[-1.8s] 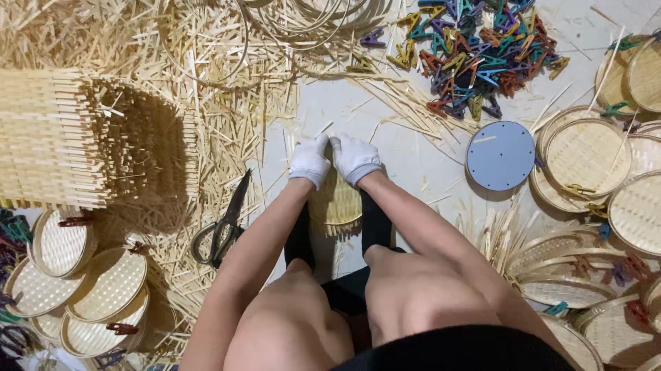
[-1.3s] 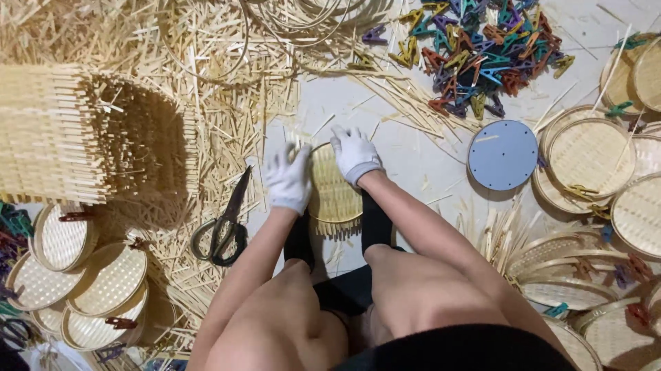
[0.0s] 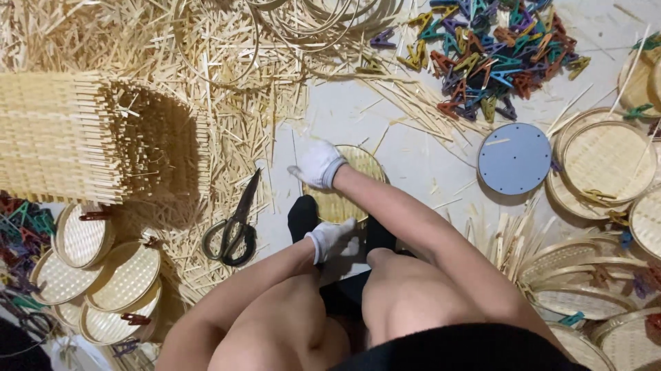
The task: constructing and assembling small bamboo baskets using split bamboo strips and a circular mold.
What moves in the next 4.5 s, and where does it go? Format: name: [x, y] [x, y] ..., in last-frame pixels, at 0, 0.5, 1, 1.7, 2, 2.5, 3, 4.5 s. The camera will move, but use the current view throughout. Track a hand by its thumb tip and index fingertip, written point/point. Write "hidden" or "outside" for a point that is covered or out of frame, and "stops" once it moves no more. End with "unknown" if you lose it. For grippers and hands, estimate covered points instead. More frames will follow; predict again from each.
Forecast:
small round woven bamboo basket: [345, 183] [350, 171] [346, 197] [339, 196] [340, 197] [343, 198] [342, 193] [356, 153]
left hand: [353, 221]/[355, 229] [321, 186]/[317, 194] [325, 172]/[322, 162] [322, 170]/[329, 159] [325, 165]/[328, 157] [327, 165]/[329, 158] [314, 169]/[316, 165] [332, 161]/[335, 151]
right hand: [289, 170]/[306, 164] [351, 116]/[359, 137] [382, 181]/[390, 173] [354, 163]/[346, 153] [337, 157]/[346, 160] [341, 153]/[345, 158] [350, 148]/[353, 155] [371, 150]/[377, 142]

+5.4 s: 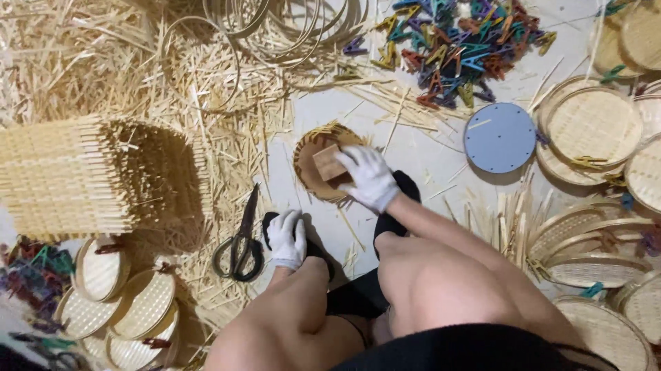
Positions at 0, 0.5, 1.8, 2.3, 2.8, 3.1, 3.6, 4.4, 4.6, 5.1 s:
small round woven bamboo basket: [329, 164] [326, 116] [314, 148] [319, 158] [318, 168] [321, 169] [324, 164] [329, 152] stops
round wooden mold with block handle: [329, 165] [324, 118] [313, 147] [315, 148] [308, 161] [308, 162] [312, 159] [317, 145] stops
large black scissors: [244, 235] [244, 235] [235, 230] [240, 247] [282, 216] [290, 215] [297, 212] [293, 204] [301, 199] [303, 203]
left hand: [301, 222]/[299, 212] [300, 226]/[301, 217] [235, 262]/[214, 252] [251, 272]/[239, 266] [278, 228]/[276, 210] [289, 226]/[281, 219] [291, 227]/[286, 218] [293, 216]/[291, 210] [301, 207]/[295, 201] [303, 219]/[297, 210]
right hand: [340, 191]/[338, 155] [309, 144]/[316, 98] [353, 164]/[348, 160] [337, 163]/[332, 141] [329, 175]/[311, 140] [334, 176]/[311, 141] [331, 178]/[325, 136] [341, 166]/[331, 137] [342, 158]/[332, 125] [342, 166]/[336, 124]

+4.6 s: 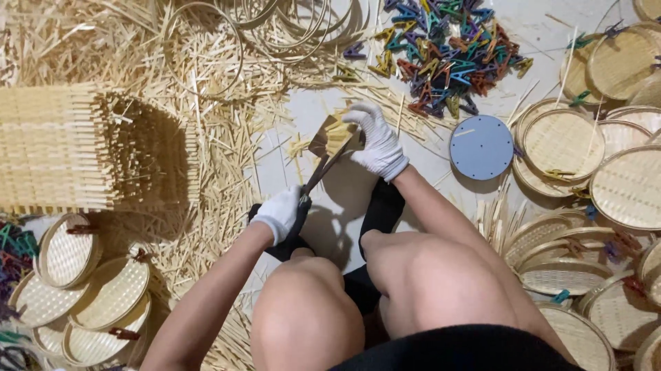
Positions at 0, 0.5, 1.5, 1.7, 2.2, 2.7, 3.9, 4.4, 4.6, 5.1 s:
small round woven bamboo basket: [339, 144] [339, 149] [332, 149] [329, 149] [334, 146] [330, 157] [336, 158] [341, 163] stops
round wooden mold with block handle: [326, 138] [327, 142] [320, 142] [317, 144] [321, 141] [315, 155] [322, 152] [327, 157] stops
large black scissors: [306, 193] [308, 196] [299, 201] [297, 200] [303, 196] [300, 201] [304, 200] [306, 206] stops
left hand: [306, 200]/[298, 195] [307, 212]/[301, 203] [297, 212]/[292, 213] [299, 214]/[292, 216] [299, 209]/[293, 203] [294, 224]/[290, 212] [300, 211]/[295, 201] [298, 227]/[296, 212] [301, 227]/[299, 217] [300, 222]/[297, 214]
right hand: [351, 153]/[345, 120] [347, 162]/[344, 121] [339, 162]/[334, 115] [335, 161]/[335, 103] [333, 161]/[344, 98] [338, 166]/[329, 133] [342, 167]/[341, 132] [352, 165]/[351, 138] [355, 161]/[354, 137] [348, 165]/[350, 141]

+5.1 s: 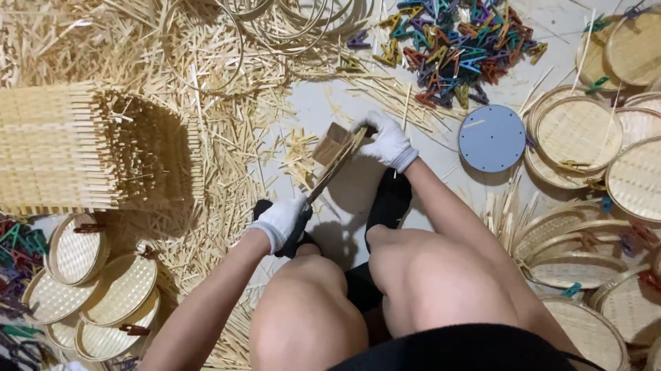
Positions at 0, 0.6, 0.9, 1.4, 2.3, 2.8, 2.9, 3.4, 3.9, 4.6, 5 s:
small round woven bamboo basket: [346, 153] [349, 154] [348, 155] [346, 159] [372, 157] [336, 158] [332, 168] [326, 172] [327, 178] [333, 181] [330, 182]
round wooden mold with block handle: [334, 146] [337, 147] [339, 145] [338, 147] [371, 156] [336, 160] [332, 169] [327, 174] [327, 178] [334, 173] [328, 172]
large black scissors: [310, 200] [316, 200] [315, 195] [312, 193] [284, 217] [267, 144] [269, 143] [269, 107] stops
left hand: [304, 215]/[300, 206] [306, 223]/[302, 217] [306, 219]/[300, 211] [303, 217]/[294, 211] [273, 230]/[260, 224] [259, 161]/[243, 151] [294, 145]/[290, 132] [302, 144]/[303, 146] [306, 145]/[306, 153] [332, 186]/[326, 144] [335, 197]/[340, 162]
right hand: [354, 157]/[356, 132] [355, 160]/[357, 132] [357, 162]/[358, 137] [350, 169]/[356, 139] [396, 135]/[398, 121] [369, 157]/[360, 136] [365, 164]/[352, 146] [341, 141]/[340, 142] [341, 142]/[343, 144] [342, 147]/[341, 146] [343, 148]/[342, 147]

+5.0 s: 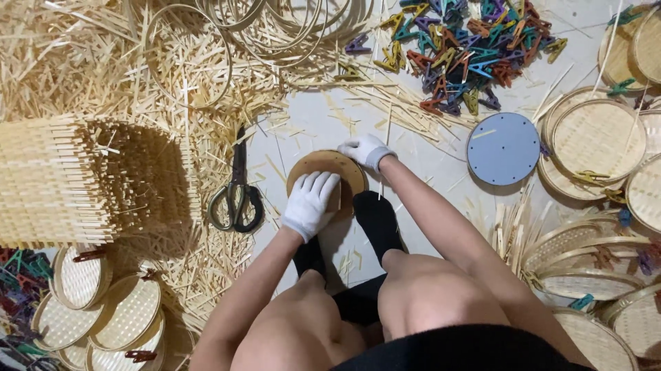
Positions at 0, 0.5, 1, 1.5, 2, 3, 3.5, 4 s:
small round woven bamboo basket: [329, 187] [328, 187] [328, 185] [328, 161] [331, 188] [334, 183] [325, 193] [327, 191]
round wooden mold with block handle: [324, 184] [228, 143] [214, 148] stops
left hand: [333, 209]/[336, 174] [252, 147]/[201, 126] [310, 154]/[304, 154] [293, 146]/[292, 141] [309, 165]/[306, 162] [302, 171]/[299, 166] [302, 163]/[298, 164] [308, 159]/[301, 161]
right hand: [342, 150]/[341, 148] [340, 151]/[344, 150] [321, 151]/[321, 147] [351, 133]/[352, 126] [322, 150]/[324, 146] [329, 146]/[330, 143] [350, 176]/[358, 164] [325, 153]/[326, 149]

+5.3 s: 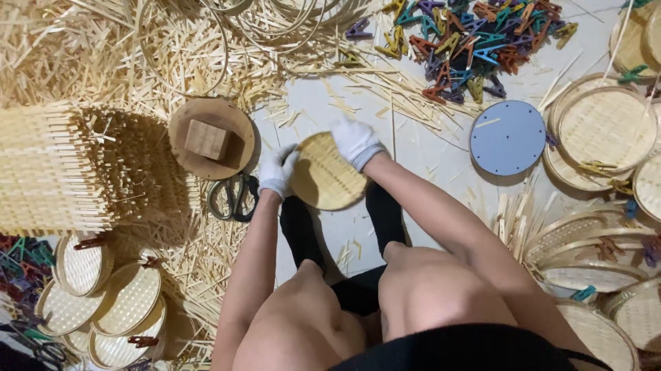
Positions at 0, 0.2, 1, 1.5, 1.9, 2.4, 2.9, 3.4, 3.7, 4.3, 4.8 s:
small round woven bamboo basket: [327, 171] [328, 184] [332, 183] [333, 177] [331, 181] [332, 180] [331, 177] [327, 177] [329, 177] [329, 180] [334, 185]
bundle of thin bamboo strips: [510, 223] [510, 223] [510, 223] [510, 223] [513, 281] [508, 299] [475, 295] [498, 288] [477, 276] [459, 260] [459, 260]
single long bamboo strip: hidden hidden hidden hidden hidden hidden hidden hidden hidden [512, 233] [480, 98]
left hand: [298, 153]/[296, 146] [303, 162]/[302, 155] [300, 171]/[295, 168] [301, 169]/[295, 167] [304, 174]/[299, 172] [305, 171]/[301, 167] [301, 170]/[297, 167] [298, 169]/[295, 166] [299, 169]/[296, 166] [299, 171]/[295, 168] [306, 167]/[300, 158]
right hand: [334, 134]/[334, 131] [346, 153]/[349, 147] [318, 141]/[316, 140] [473, 193]/[471, 182] [492, 251]/[505, 244] [507, 296]/[530, 287] [472, 290]/[494, 276] [507, 268]/[517, 275] [485, 266]/[492, 264] [509, 243]/[513, 220] [377, 131]/[371, 124]

